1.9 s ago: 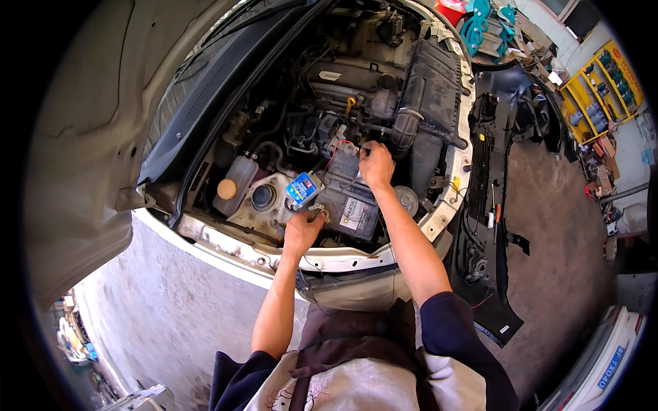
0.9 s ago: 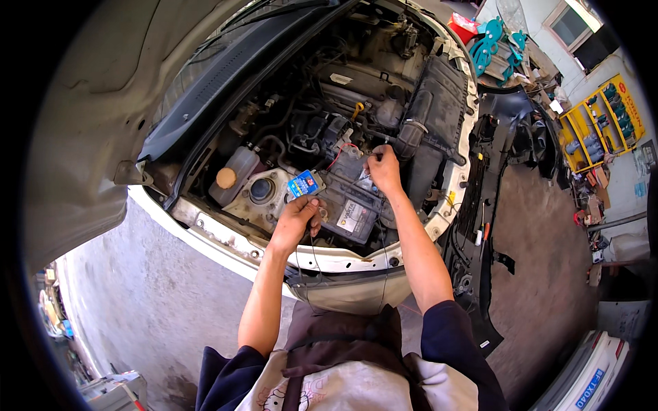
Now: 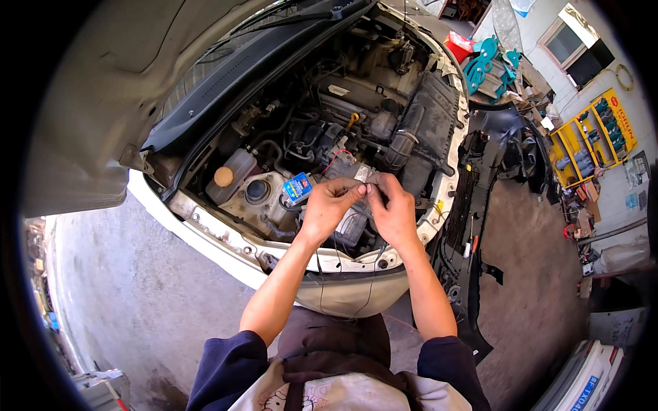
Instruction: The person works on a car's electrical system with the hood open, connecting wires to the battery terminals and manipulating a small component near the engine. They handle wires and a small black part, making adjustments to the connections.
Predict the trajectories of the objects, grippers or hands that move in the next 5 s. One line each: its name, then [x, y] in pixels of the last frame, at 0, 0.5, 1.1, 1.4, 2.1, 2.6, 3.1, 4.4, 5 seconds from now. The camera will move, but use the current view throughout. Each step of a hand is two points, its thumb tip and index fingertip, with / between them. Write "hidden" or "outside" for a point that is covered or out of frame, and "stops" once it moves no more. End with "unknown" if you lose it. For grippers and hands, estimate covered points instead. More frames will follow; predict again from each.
thin black wire: [337, 257] [364, 267] [376, 286] [365, 306] [355, 305] [347, 273] [348, 256] [361, 254] [365, 248]
left hand: [364, 188]/[365, 186] [368, 204]/[368, 203] [380, 238]/[383, 228] [391, 249]/[384, 237] [453, 151]/[434, 165] [347, 215]/[339, 234] [352, 165]/[355, 175] [342, 168]/[341, 168] [347, 163]/[348, 165]
right hand: [370, 187]/[373, 180] [390, 204]/[395, 197] [409, 239]/[422, 231] [402, 245]/[415, 236] [465, 183]/[464, 154] [354, 236]/[356, 228] [362, 165]/[363, 166] [356, 154]/[357, 155] [353, 161]/[354, 163]

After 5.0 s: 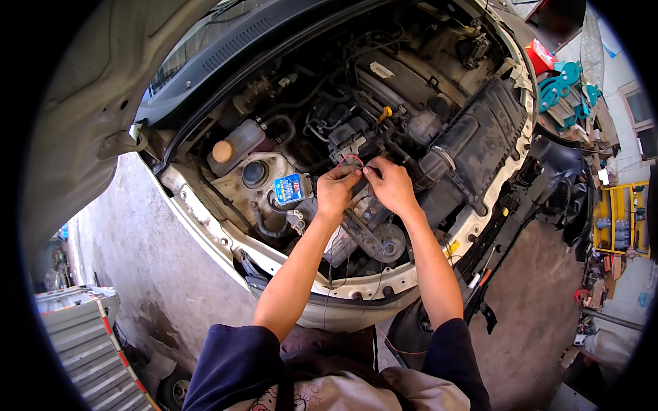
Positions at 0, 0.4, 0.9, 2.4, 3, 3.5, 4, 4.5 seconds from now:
right hand: [367, 169]/[370, 170] [371, 170]/[376, 171] [371, 163]/[380, 165] [385, 162]/[388, 164] [376, 166]/[378, 165] [372, 163]/[374, 161] [370, 163]/[369, 167] [361, 173]/[364, 167]

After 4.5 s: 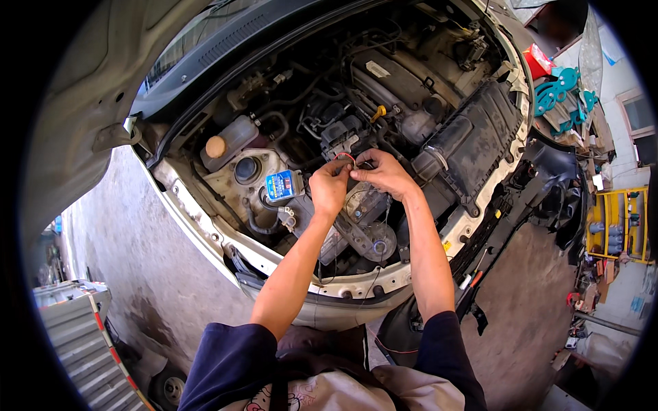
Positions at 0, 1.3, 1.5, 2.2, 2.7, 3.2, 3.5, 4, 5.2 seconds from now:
left hand: [348, 165]/[345, 163] [348, 164]/[346, 161] [349, 165]/[347, 162] [349, 164]/[347, 161] [346, 164]/[344, 160] [346, 168]/[341, 157] [356, 178]/[358, 163] [348, 166]/[347, 160] [346, 173]/[344, 162]
right hand: [352, 172]/[356, 165] [355, 172]/[360, 161] [359, 168]/[361, 161] [367, 160]/[364, 160] [358, 161]/[357, 163] [357, 162]/[358, 162] [356, 161]/[357, 162] [358, 168]/[359, 164] [359, 166]/[359, 164]

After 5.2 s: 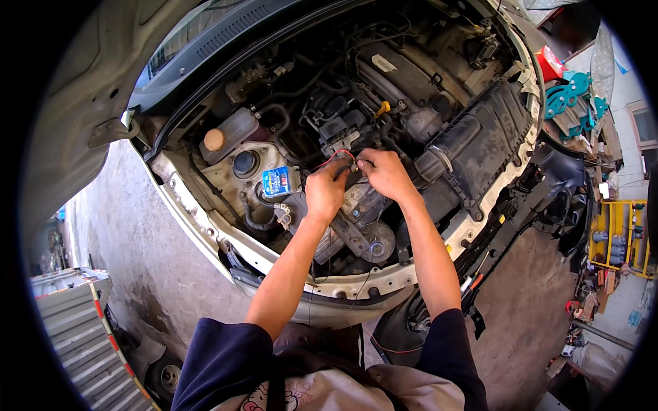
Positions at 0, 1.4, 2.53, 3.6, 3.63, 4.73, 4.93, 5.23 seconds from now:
left hand: [347, 170]/[346, 158] [345, 172]/[343, 163] [344, 165]/[344, 168] [345, 171]/[341, 163] [345, 170]/[341, 163] [344, 172]/[343, 169] [344, 171]/[344, 174] [343, 172]/[346, 177]

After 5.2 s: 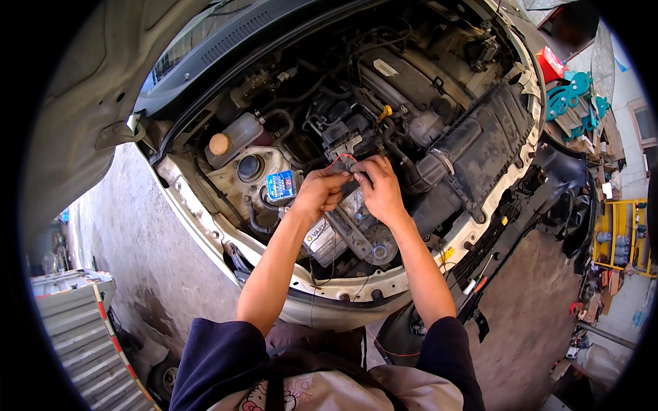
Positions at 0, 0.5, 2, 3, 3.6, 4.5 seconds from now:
left hand: [345, 176]/[348, 181] [349, 181]/[345, 170] [352, 173]/[350, 178] [352, 164]/[352, 165] [350, 168]/[352, 163] [350, 171]/[351, 162]
right hand: [358, 176]/[357, 170] [359, 175]/[356, 169] [367, 182]/[372, 168] [375, 176]/[379, 173] [387, 179]/[387, 177] [372, 170]/[374, 166]

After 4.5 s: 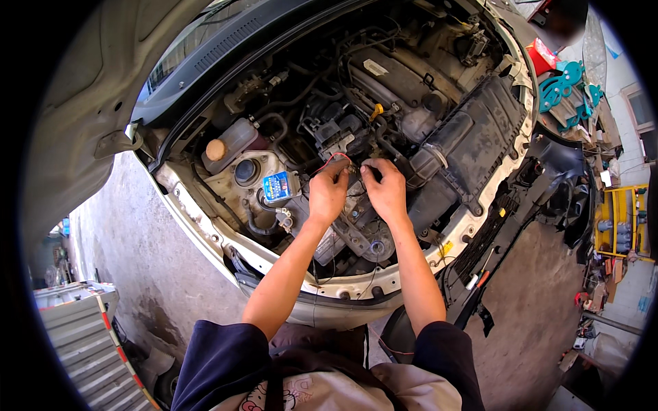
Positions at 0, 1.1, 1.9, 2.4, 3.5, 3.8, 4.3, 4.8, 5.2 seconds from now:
thin black wire: [334, 267] [303, 292] [306, 278] [304, 278] [299, 231] [302, 231] [299, 233] [300, 227] [303, 234]
left hand: [345, 170]/[346, 161] [260, 193]/[267, 192] [294, 221]/[295, 217] [300, 222]/[301, 222] [293, 222]/[293, 230] [293, 226]/[291, 232] [288, 224]/[295, 218] [290, 223]/[290, 216] [299, 230]/[305, 232]
right hand: [366, 168]/[368, 163] [272, 243]/[280, 228] [301, 237]/[309, 233] [296, 238]/[303, 233] [305, 230]/[309, 228] [310, 230]/[315, 231] [309, 234]/[314, 234] [309, 226]/[313, 227] [305, 229]/[303, 233]

